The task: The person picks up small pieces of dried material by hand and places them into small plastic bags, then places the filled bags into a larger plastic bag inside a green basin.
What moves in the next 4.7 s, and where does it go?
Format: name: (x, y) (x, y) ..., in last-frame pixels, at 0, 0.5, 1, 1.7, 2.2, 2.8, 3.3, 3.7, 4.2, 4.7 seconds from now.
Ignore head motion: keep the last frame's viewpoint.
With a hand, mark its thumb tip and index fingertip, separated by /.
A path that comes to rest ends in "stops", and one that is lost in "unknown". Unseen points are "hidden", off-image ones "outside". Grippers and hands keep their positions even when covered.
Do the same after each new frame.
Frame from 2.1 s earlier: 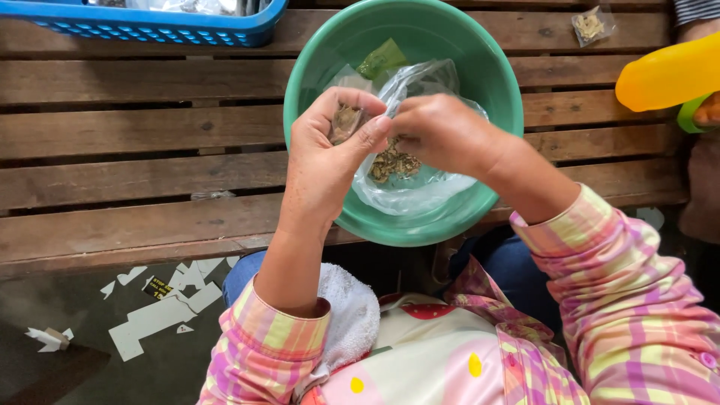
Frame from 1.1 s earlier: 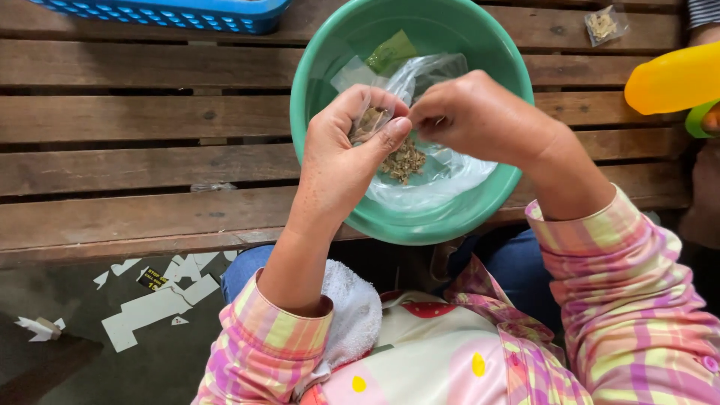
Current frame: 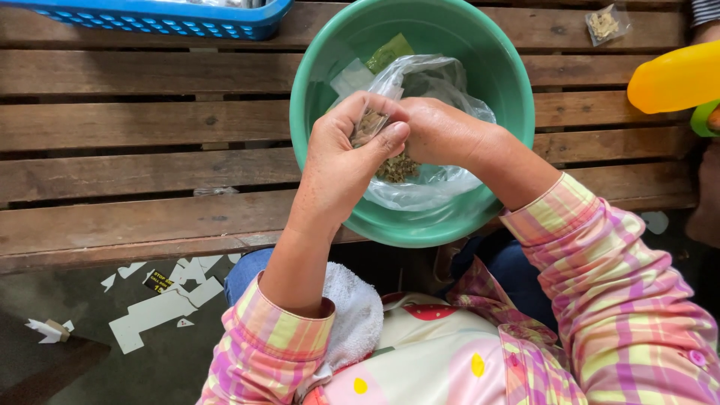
small clear sachet of dried bits: (369, 124) (365, 124) (370, 125) (400, 139) (410, 152) (405, 144) (405, 151) (407, 137) (404, 142) (385, 119)
small clear sachet of dried bits: (605, 25) (605, 25) (605, 25) (605, 25) (605, 25) (605, 25) (597, 25) (592, 26) (583, 25) (542, 19)
left hand: (403, 127)/(406, 126) (403, 124)/(403, 123) (406, 127)/(407, 126) (425, 165)/(434, 146) (390, 103)/(447, 145) (390, 104)/(427, 114) (415, 129)/(428, 128) (407, 113)/(423, 124) (412, 119)/(424, 127) (419, 116)/(414, 104)
right hand: (409, 139)/(391, 138) (412, 135)/(407, 143) (397, 147)/(411, 148) (428, 108)/(429, 114) (439, 116)/(432, 122) (479, 128)/(479, 133) (607, 3)/outside (622, 18)/(633, 10) (615, 25)/(609, 33) (587, 15)/(590, 20)

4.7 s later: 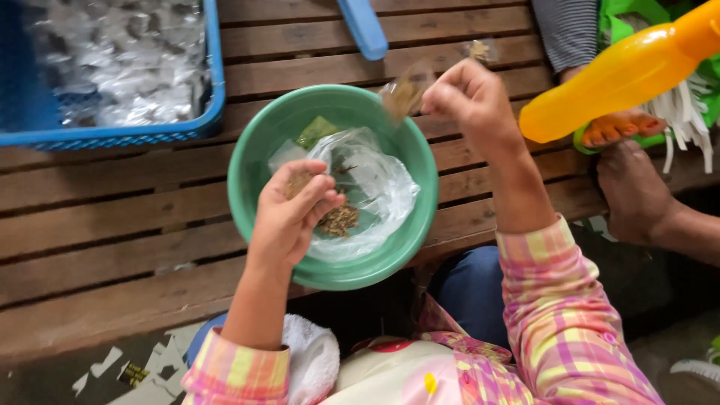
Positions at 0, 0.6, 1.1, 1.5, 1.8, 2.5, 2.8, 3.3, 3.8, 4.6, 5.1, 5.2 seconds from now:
small clear sachet of dried bits: (299, 185) (310, 196) (314, 201) (324, 206) (326, 207) (309, 199) (314, 205) (344, 209) (352, 211) (329, 181) (329, 189) (327, 197)
small clear sachet of dried bits: (403, 97) (352, 195) (386, 156) (397, 151) (446, 92) (472, 89) stops
left hand: (324, 179)/(322, 169) (274, 163)/(330, 169) (272, 168)/(337, 168) (312, 180)/(343, 183) (316, 186)/(344, 177) (245, 166)/(335, 171) (252, 172)/(347, 177) (334, 204)/(355, 183) (361, 225)/(359, 180) (315, 176)/(327, 163) (320, 179)/(315, 174) (323, 178)/(316, 176)
right hand: (429, 91)/(434, 94) (372, 179)/(371, 177) (411, 141)/(410, 139) (423, 142)/(420, 139) (478, 82)/(477, 85) (503, 77)/(507, 57) (363, 159)/(350, 123) (345, 191)/(341, 181) (347, 191)/(368, 191) (341, 179)/(327, 154) (326, 187)/(324, 153) (322, 181)/(326, 169)

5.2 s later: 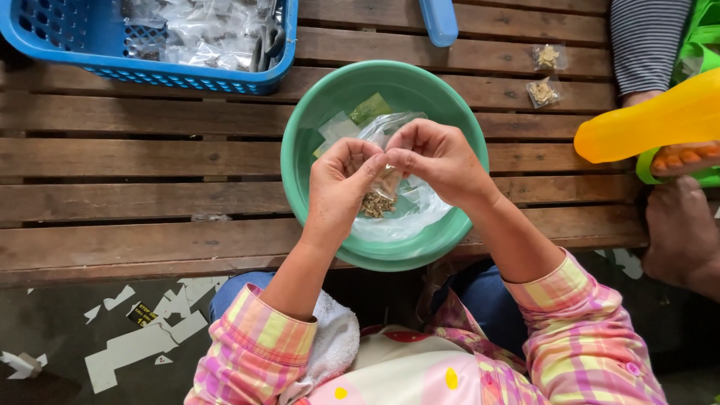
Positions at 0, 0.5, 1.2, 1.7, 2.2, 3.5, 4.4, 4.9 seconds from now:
small clear sachet of dried bits: (386, 174) (378, 164) (326, 135) (328, 139) (379, 163) (389, 182) (393, 211) (386, 202)
large clear plastic bag: (396, 182) (396, 182) (386, 189) (429, 134) (412, 141) stops
left hand: (387, 154)/(379, 152) (379, 150)/(362, 149) (308, 119)/(294, 130) (306, 124)/(299, 134) (367, 151)/(350, 154) (370, 169)/(368, 164) (406, 197)/(412, 188) (413, 199)/(420, 202)
right hand: (384, 158)/(388, 147) (381, 156)/(380, 142) (406, 177)/(412, 173) (518, 112)/(516, 101) (458, 110)/(461, 80) (391, 158)/(396, 152) outside/(569, 3) (567, 59)/(561, 62)

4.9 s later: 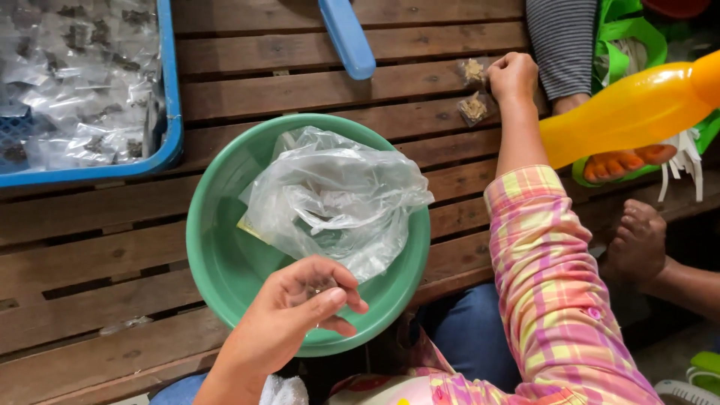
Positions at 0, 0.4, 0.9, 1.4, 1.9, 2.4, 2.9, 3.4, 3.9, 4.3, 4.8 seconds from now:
small clear sachet of dried bits: (315, 298) (311, 288) (337, 292) hidden hidden hidden hidden hidden hidden hidden (334, 291)
small clear sachet with flat dried pieces: (474, 72) (439, 76) (369, 274) (348, 252) (351, 289) (352, 298) (350, 299) (350, 316) (351, 319) (352, 316) (377, 308)
left hand: (345, 290)/(355, 286) (337, 281)/(345, 279) (335, 276)/(355, 253) (327, 262)/(324, 259) (333, 297)/(343, 280) (345, 293)/(368, 260) (342, 289)/(363, 273) (345, 288)/(369, 276) (356, 291)/(375, 290) (357, 282)/(370, 280) (374, 306)/(371, 281)
right hand: (497, 69)/(492, 73) (462, 64)/(470, 63) (387, 256)/(390, 245) (370, 243)/(373, 222) (350, 265)/(365, 263) (366, 270)/(377, 255) (375, 272)/(376, 252) (380, 278)/(376, 297) (376, 307)/(364, 295) (378, 320)/(361, 312) (403, 271)/(401, 270)

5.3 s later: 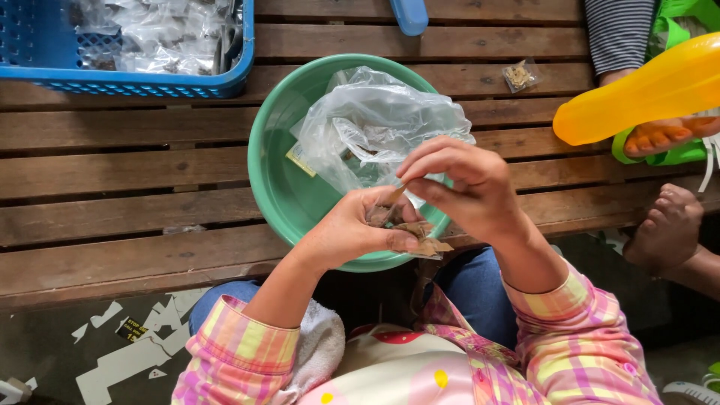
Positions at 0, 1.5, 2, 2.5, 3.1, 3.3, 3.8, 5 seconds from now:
small clear sachet of dried bits: (380, 211) (386, 210) (391, 223) (396, 222) (377, 182) (376, 187) (386, 184) (386, 195)
small clear sachet with flat dried pieces: (423, 241) (422, 242) (426, 259) (425, 255) (388, 148) (382, 150) hidden hidden
flat brown dried piece: (395, 196) (457, 175) (398, 220) hidden hidden hidden hidden hidden
left hand: (420, 245)/(417, 220) (416, 244)/(415, 228) (422, 261)/(427, 240) (422, 256)/(431, 234) (370, 180)/(377, 165) (370, 175)/(381, 168) (386, 192)/(403, 165) (407, 200)/(414, 201)
right hand: (405, 187)/(408, 181) (482, 167)/(482, 164) (416, 210)/(413, 208) (393, 207)/(395, 206) (401, 139)/(396, 134) (408, 136)/(398, 120) (393, 181)/(398, 173) (401, 180)/(394, 188)

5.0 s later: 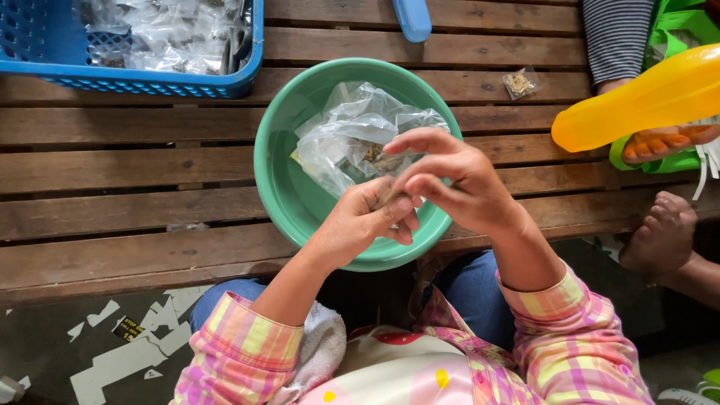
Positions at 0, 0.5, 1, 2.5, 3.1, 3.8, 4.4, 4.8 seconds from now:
small clear sachet of dried bits: (390, 197) (390, 200) (396, 202) (404, 198) (400, 198) (378, 215) (387, 194) (381, 191)
left hand: (411, 202)/(417, 204) (410, 204)/(417, 201) (392, 180)/(411, 203) (383, 177)/(377, 172) (378, 177)/(376, 176) (385, 184)/(391, 178) (386, 179)/(385, 174) (373, 172)/(371, 165)
right hand: (407, 181)/(399, 190) (409, 191)/(390, 186) (406, 182)/(407, 162) (399, 180)/(404, 164) (425, 141)/(405, 161) (398, 189)/(382, 169) (401, 170)/(397, 159) (390, 171)/(393, 167)

